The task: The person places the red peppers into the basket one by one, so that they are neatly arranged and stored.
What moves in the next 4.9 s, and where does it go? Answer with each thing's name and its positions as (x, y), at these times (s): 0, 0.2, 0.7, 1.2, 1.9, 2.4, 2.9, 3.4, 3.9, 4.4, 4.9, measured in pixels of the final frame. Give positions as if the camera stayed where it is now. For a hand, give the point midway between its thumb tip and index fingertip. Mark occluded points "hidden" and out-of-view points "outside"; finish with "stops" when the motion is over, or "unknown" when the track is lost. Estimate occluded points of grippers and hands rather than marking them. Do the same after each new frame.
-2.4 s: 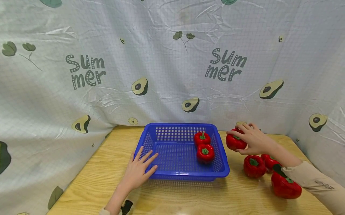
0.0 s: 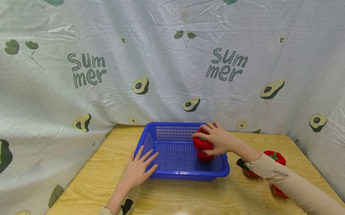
red bell pepper: (203, 140) (199, 137) (197, 133) (194, 131) (191, 130) (190, 130) (188, 132) (187, 135) (187, 139) stops
right hand: (195, 144) (192, 140) (190, 135) (188, 134) (185, 133) (184, 132) (182, 134) (182, 137) (182, 140) stops

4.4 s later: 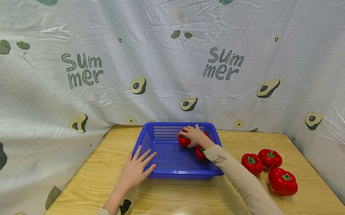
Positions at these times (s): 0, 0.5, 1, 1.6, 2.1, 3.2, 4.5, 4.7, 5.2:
right hand: (180, 141) (181, 140) (179, 137) (186, 138) (193, 142) (222, 155) (244, 161) stops

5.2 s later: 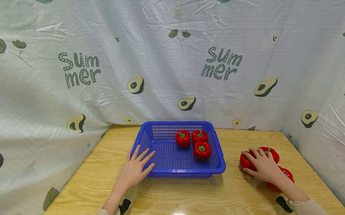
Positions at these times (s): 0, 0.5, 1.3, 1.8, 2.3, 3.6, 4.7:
red bell pepper: (250, 162) (250, 162) (250, 162) (249, 162) (248, 162) (237, 152) (221, 143)
right hand: (240, 160) (240, 161) (240, 161) (240, 162) (238, 162) (227, 152) (212, 146)

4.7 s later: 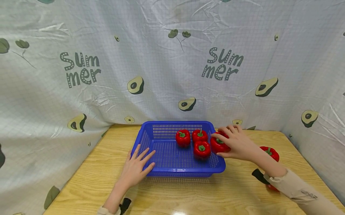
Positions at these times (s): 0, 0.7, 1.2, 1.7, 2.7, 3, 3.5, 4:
red bell pepper: (221, 143) (203, 141) (194, 140) (186, 140) (185, 144) (185, 145) (186, 148) (185, 151)
right hand: (212, 146) (194, 143) (184, 141) (178, 141) (177, 145) (178, 145) (177, 147) (176, 151)

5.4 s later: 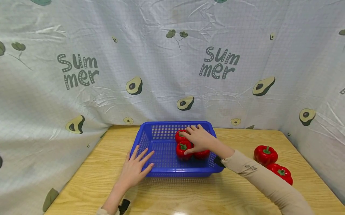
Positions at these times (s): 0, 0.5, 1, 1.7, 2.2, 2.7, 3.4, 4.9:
red bell pepper: (279, 177) (279, 177) (279, 177) (279, 177) (279, 177) (279, 177) (276, 176) (268, 172)
right hand: (180, 143) (190, 148) (205, 152) (231, 160) (247, 170) (260, 177) (263, 176) (257, 172)

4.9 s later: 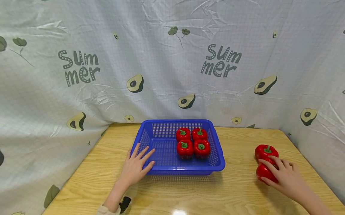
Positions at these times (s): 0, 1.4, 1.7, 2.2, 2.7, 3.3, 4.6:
red bell pepper: (269, 171) (234, 146) (226, 140) (207, 132) (192, 128) (181, 124) (169, 130)
right hand: (257, 171) (224, 144) (215, 139) (198, 132) (183, 127) (173, 124) (161, 130)

